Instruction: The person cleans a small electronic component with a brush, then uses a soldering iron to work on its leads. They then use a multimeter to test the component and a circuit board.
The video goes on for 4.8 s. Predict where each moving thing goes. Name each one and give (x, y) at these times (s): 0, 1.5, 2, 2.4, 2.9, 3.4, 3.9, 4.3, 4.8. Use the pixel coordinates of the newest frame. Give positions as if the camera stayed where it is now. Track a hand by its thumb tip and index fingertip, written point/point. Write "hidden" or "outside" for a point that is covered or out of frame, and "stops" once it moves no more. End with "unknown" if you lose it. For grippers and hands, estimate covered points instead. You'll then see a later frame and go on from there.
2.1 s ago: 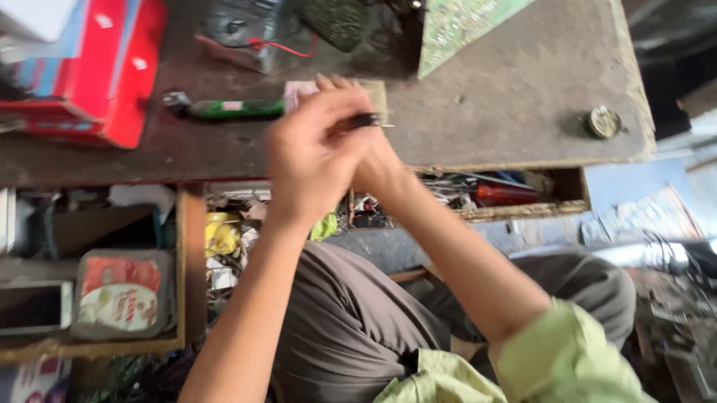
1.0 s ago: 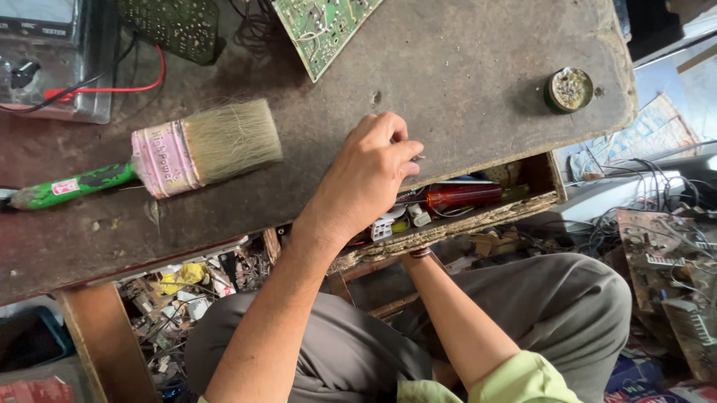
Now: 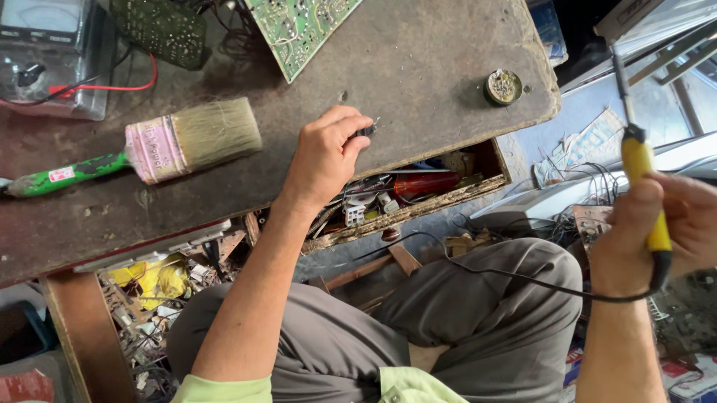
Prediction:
small black electronic component: (367, 130) (379, 121) (379, 125) (377, 126) (376, 125) (377, 125) (363, 114) (360, 110) (367, 113)
yellow-handled soldering iron: (637, 160) (471, 220) (469, 215) (469, 210) (470, 207) (460, 213) (542, 186) (552, 154) (491, 185)
left hand: (369, 139)/(369, 120) (380, 132)/(376, 118) (379, 134)/(379, 122) (376, 135)/(377, 122) (375, 133)/(377, 122) (376, 133)/(377, 123) (365, 123)/(364, 110) (351, 111)/(355, 113) (361, 116)/(360, 112)
right hand: (647, 189)/(655, 179) (481, 239)/(494, 219) (478, 233)/(487, 209) (482, 230)/(485, 207) (486, 226)/(486, 204) (468, 230)/(479, 209) (541, 205)/(555, 180) (563, 162)/(562, 154) (507, 207)/(510, 188)

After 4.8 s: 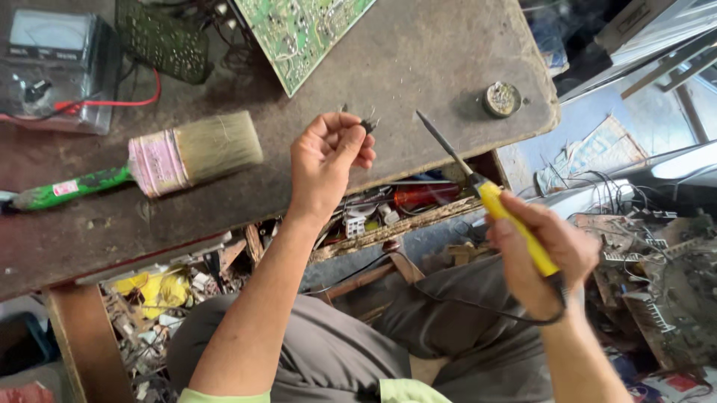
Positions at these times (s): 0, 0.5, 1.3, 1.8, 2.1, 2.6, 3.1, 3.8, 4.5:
small black electronic component: (366, 127) (367, 129) (369, 128) (368, 126) (372, 127) (381, 135) (385, 138) stops
yellow-handled soldering iron: (491, 197) (462, 214) (445, 213) (497, 193) (490, 202) (465, 223) (462, 220) (457, 220) (474, 217)
left hand: (361, 129)/(360, 125) (364, 133)/(365, 124) (363, 132)/(365, 123) (362, 127)/(367, 123) (368, 132)/(367, 122) (384, 146)/(374, 128) (388, 149)/(378, 139) stops
right hand: (506, 219)/(510, 200) (480, 233)/(480, 213) (454, 235)/(463, 213) (498, 217)/(514, 202) (498, 223)/(510, 204) (475, 240)/(484, 221) (473, 238)/(482, 219) (464, 238)/(475, 218) (484, 235)/(490, 215)

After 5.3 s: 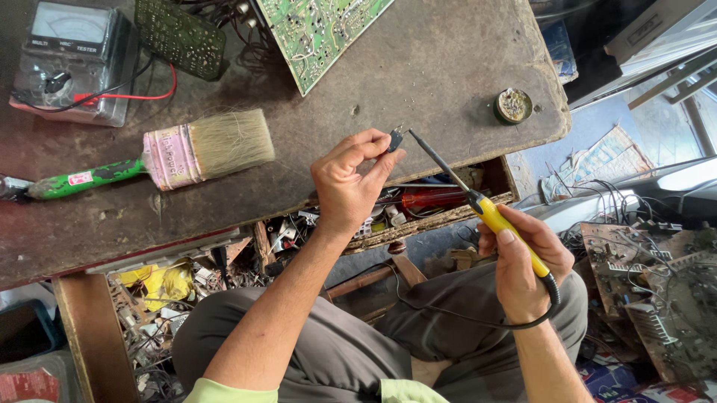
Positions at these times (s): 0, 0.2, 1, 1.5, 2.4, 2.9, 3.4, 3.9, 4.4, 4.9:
small black electronic component: (394, 140) (394, 140) (395, 140) (395, 140) (352, 123) (380, 135) (378, 131) stops
yellow-handled soldering iron: (490, 214) (487, 214) (477, 221) (476, 221) (501, 186) (590, 176) (464, 218) (460, 218) (471, 212) (452, 219)
left hand: (393, 150)/(391, 146) (393, 152)/(390, 146) (394, 152)/(392, 145) (394, 151)/(391, 145) (342, 111)/(343, 116) (371, 129)/(374, 130) (368, 126)/(369, 129) stops
right hand: (507, 232)/(507, 209) (505, 232)/(505, 209) (483, 241)/(494, 221) (483, 240)/(493, 220) (516, 199)/(518, 179) (602, 199)/(612, 180) (476, 235)/(483, 216) (476, 233)/(477, 214) (494, 225)/(483, 204) (465, 238)/(470, 219)

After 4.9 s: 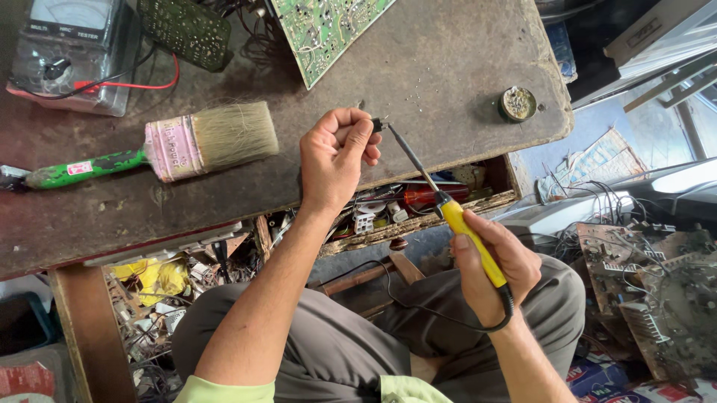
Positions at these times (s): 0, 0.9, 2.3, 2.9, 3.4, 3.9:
small black electronic component: (378, 124) (383, 134) (388, 134) stops
left hand: (368, 122)/(370, 122) (382, 130)/(378, 139) (387, 132)/(382, 141) (386, 131)/(380, 139) (391, 135)/(385, 142) (391, 135)/(385, 143)
right hand: (466, 235)/(471, 215) (476, 238)/(485, 221) (468, 237)/(477, 218) (471, 237)/(481, 219) (465, 241)/(474, 222) (468, 240)/(474, 222)

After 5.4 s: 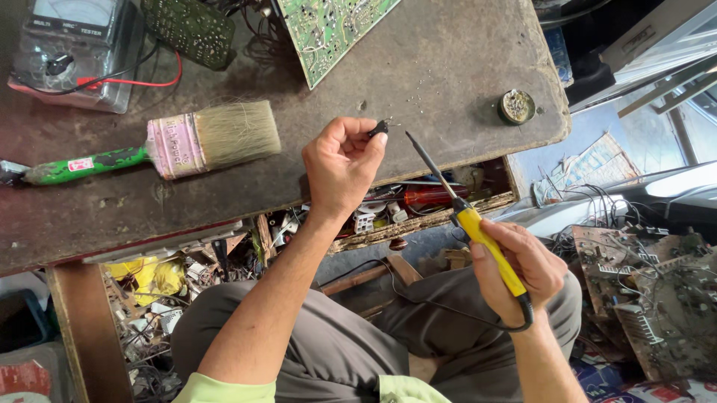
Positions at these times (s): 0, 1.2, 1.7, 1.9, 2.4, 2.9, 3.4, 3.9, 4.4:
yellow-handled soldering iron: (470, 222) (464, 214) (466, 215) (465, 216) (475, 210) (476, 230) (455, 225) (455, 224) (449, 225)
left hand: (381, 135)/(373, 128) (383, 138)/(376, 134) (385, 137)/(378, 135) (385, 137)/(377, 135) (383, 137)/(379, 128) (363, 123)/(372, 107) stops
right hand: (481, 238)/(492, 221) (472, 231)/(479, 214) (474, 233)/(483, 214) (473, 235)/(482, 216) (487, 227)/(498, 208) (489, 246)/(498, 228) (467, 243)/(475, 225) (465, 242)/(474, 223) (457, 243)/(465, 224)

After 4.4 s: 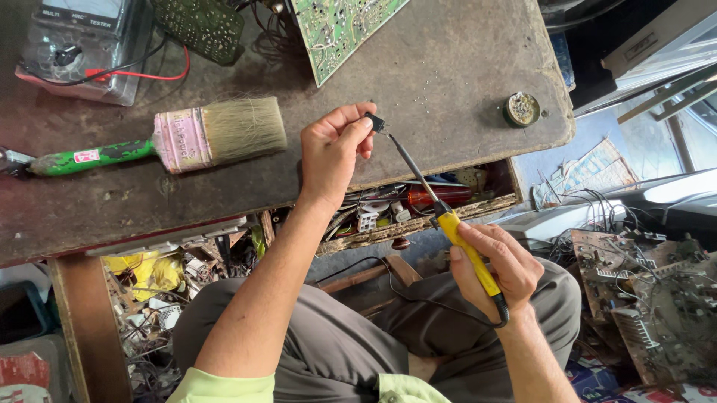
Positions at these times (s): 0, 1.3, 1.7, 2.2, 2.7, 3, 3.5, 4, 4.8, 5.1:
small black electronic component: (375, 122) (399, 131) (402, 132) (402, 132) (403, 130) (391, 125) (384, 121) (387, 124) (392, 149) (392, 149)
yellow-handled soldering iron: (450, 225) (474, 215) (477, 215) (476, 216) (481, 210) (488, 220) (467, 225) (467, 220) (629, 208) (487, 239)
left hand: (366, 121)/(374, 110) (403, 139)/(400, 124) (405, 142)/(401, 125) (404, 143)/(400, 126) (403, 140)/(399, 125) (384, 121)/(386, 127) (371, 113)/(378, 132) (376, 117)/(381, 135) (392, 116)/(378, 128) (346, 97)/(346, 105)
right hand: (459, 243)/(467, 224) (486, 233)/(491, 217) (488, 236)/(496, 217) (486, 235)/(493, 219) (492, 231)/(498, 213) (498, 240)/(507, 222) (476, 244)/(486, 225) (479, 238)/(485, 220) (630, 251)/(646, 220) (463, 231)/(473, 224)

